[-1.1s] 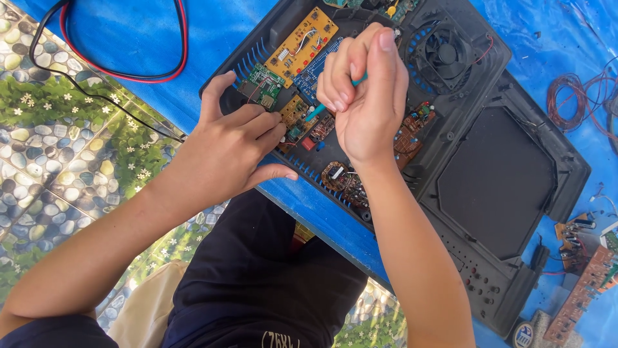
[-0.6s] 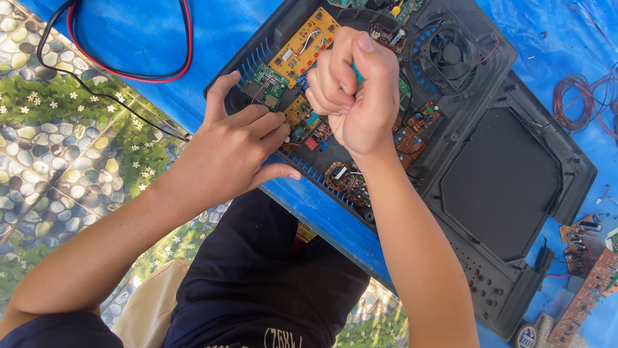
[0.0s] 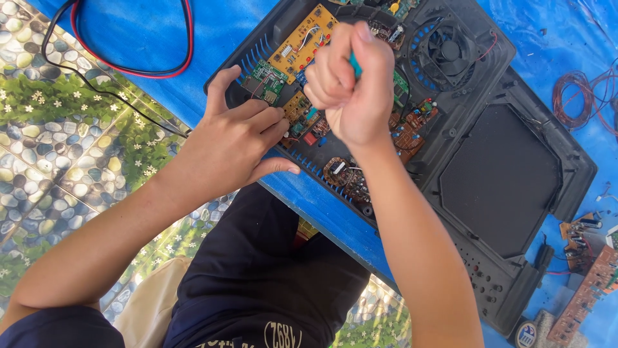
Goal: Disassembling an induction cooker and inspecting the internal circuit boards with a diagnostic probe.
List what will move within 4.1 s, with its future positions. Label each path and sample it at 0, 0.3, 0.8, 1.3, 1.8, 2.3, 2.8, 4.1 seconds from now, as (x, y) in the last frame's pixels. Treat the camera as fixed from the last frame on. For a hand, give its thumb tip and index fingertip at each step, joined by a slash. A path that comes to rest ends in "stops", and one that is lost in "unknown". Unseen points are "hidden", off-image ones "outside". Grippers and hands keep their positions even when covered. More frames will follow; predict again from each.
teal-handled screwdriver: (328, 95) (320, 77) (339, 80) (324, 107) (340, 93) (346, 84) (325, 94) (346, 90)
right hand: (356, 33)/(343, 85) (339, 9)/(329, 62) (380, 13)/(359, 62) (330, 65)/(323, 117) (383, 35)/(356, 85) (394, 25)/(366, 68) (352, 41)/(329, 90) (398, 28)/(369, 71)

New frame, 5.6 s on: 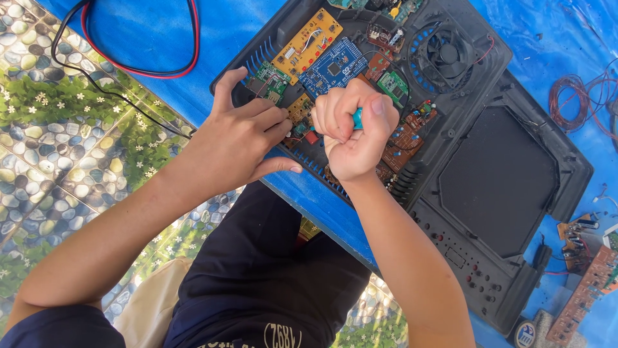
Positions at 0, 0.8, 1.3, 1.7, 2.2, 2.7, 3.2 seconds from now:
teal-handled screwdriver: (333, 126) (390, 105) (455, 146) (443, 149) (402, 117) (412, 121) (410, 125)
small tan circuit board with green underside: (298, 114) (311, 114) (307, 113) (302, 112) (282, 100) (268, 63) (281, 86)
left hand: (303, 172)/(281, 126) (314, 145)/(278, 124) (311, 129)/(292, 105) (285, 112)/(272, 120) (274, 81)/(247, 108) (236, 47)/(282, 31) (277, 121)/(269, 102)
right hand: (368, 98)/(342, 133) (464, 78)/(415, 108) (572, 149)/(489, 155) (557, 151)/(473, 160) (495, 93)/(427, 122) (511, 97)/(440, 125) (501, 100)/(435, 129)

